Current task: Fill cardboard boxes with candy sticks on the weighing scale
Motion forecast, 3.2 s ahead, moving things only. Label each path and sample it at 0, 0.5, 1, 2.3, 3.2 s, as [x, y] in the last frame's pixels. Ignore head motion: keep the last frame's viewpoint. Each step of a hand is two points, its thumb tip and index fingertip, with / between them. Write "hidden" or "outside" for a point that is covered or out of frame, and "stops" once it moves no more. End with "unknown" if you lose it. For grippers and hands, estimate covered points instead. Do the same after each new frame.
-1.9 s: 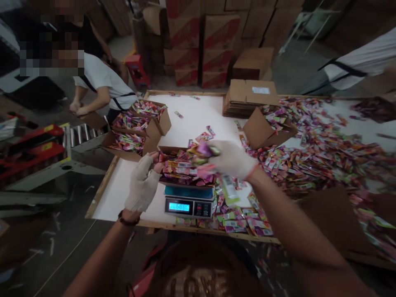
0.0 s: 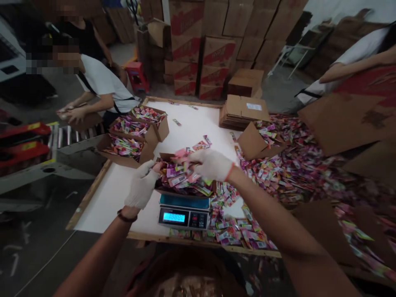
small bunch of red and pink candy sticks: [184, 157] [215, 166] [210, 164] [203, 164] [201, 162]
left hand: [163, 163]/[163, 169] [138, 190]/[138, 188] [145, 210]/[145, 205] [142, 177]/[143, 175] [197, 176]/[194, 177]
right hand: [193, 169]/[187, 171] [212, 162]/[215, 162] [210, 156]/[210, 158] [206, 156]/[206, 155] [201, 156]/[198, 153]

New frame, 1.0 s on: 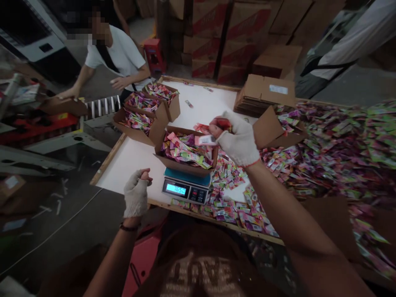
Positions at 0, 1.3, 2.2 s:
small bunch of red and pink candy sticks: [209, 133] [203, 135] [201, 131]
left hand: [148, 172]/[148, 170] [147, 145]/[149, 144] [195, 145]/[193, 146]
right hand: [209, 124]/[210, 128] [206, 126]/[208, 126] [201, 124]/[200, 122]

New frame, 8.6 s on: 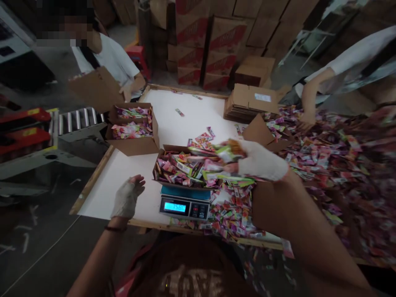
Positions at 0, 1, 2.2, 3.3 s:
handful of candy sticks: [222, 158] [202, 169] hidden hidden
left hand: [137, 177]/[139, 177] [148, 160]/[151, 156] [129, 177]/[130, 177] [165, 161]/[162, 156]
right hand: [222, 171]/[220, 155] [205, 171]/[197, 172] unknown

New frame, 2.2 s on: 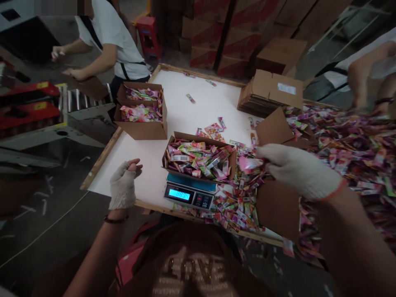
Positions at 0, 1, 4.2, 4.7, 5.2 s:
cardboard box of candy sticks: [199, 160] [195, 159] [142, 124] stops
cardboard box of candy sticks: [300, 214] [300, 214] [242, 170] [213, 165] [213, 165]
left hand: [137, 162]/[138, 160] [174, 148]/[171, 143] unknown

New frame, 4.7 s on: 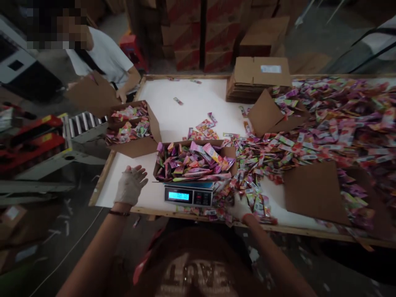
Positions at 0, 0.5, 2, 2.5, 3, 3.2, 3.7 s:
small bunch of candy sticks: hidden hidden [173, 150] [190, 147] [221, 143] [190, 131] hidden
left hand: [129, 166]/[140, 167] [129, 173]/[137, 172] [139, 179]/[141, 178] [127, 180]/[132, 180] [142, 170]/[146, 166] [145, 173]/[150, 169] [150, 180]/[149, 172]

